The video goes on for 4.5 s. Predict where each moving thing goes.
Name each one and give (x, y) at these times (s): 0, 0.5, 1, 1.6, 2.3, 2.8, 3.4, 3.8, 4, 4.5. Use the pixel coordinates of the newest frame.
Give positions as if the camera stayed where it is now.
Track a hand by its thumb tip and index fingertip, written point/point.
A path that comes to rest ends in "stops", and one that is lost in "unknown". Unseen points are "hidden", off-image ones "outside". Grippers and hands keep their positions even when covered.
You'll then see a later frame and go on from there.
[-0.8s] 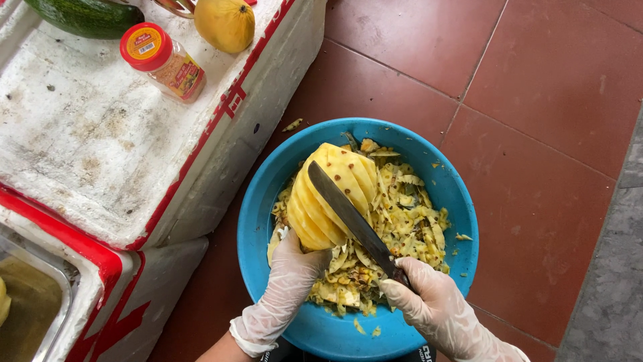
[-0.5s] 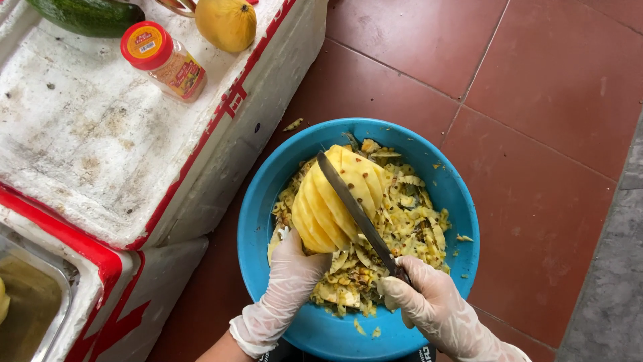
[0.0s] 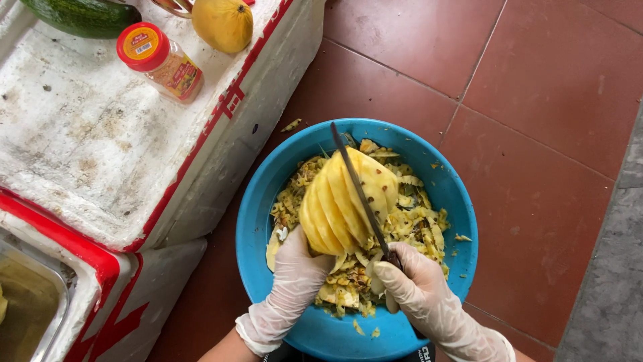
peeled yellow pineapple: (346, 201) (345, 203) (349, 206) (348, 207) (347, 208) (349, 209) (326, 198) (325, 198) (325, 198) (337, 205)
dark-bladed knife with wooden handle: (376, 227) (404, 229) (395, 232) (394, 230) (388, 228) (420, 213) (373, 228) (372, 229) (372, 231) (381, 228)
left hand: (338, 249)/(325, 223) (340, 261)/(329, 242) (344, 264)/(332, 246) (342, 267)/(333, 245) (341, 261)/(327, 239) (327, 252)/(318, 228) (328, 241)/(319, 221) (326, 239)/(319, 218) (327, 240)/(320, 220) (333, 238)/(317, 210)
right hand: (379, 264)/(377, 277) (425, 260)/(398, 298) (413, 259)/(390, 300) (410, 256)/(389, 298) (403, 256)/(380, 296) (425, 244)/(397, 278) (387, 273)/(393, 293) (386, 274)/(390, 291) (383, 274)/(386, 291) (381, 258)/(370, 276)

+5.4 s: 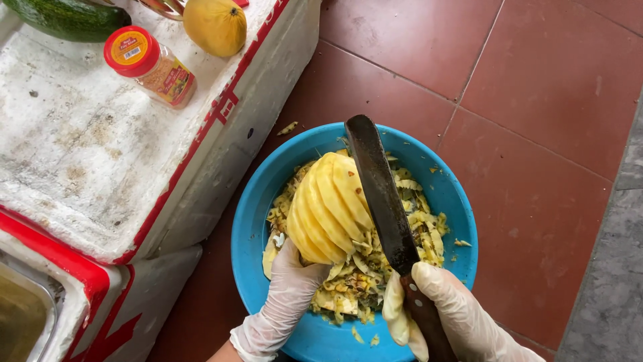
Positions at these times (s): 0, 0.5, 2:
peeled yellow pineapple: (331, 208) (330, 212) (333, 232)
dark-bladed knife with wooden handle: (396, 235) (395, 236) (443, 233)
left hand: (339, 254)/(325, 225) (333, 261)/(324, 231) (332, 286)/(320, 252)
right hand: (420, 264)/(389, 302) (419, 268)/(387, 294) (450, 262)/(428, 276)

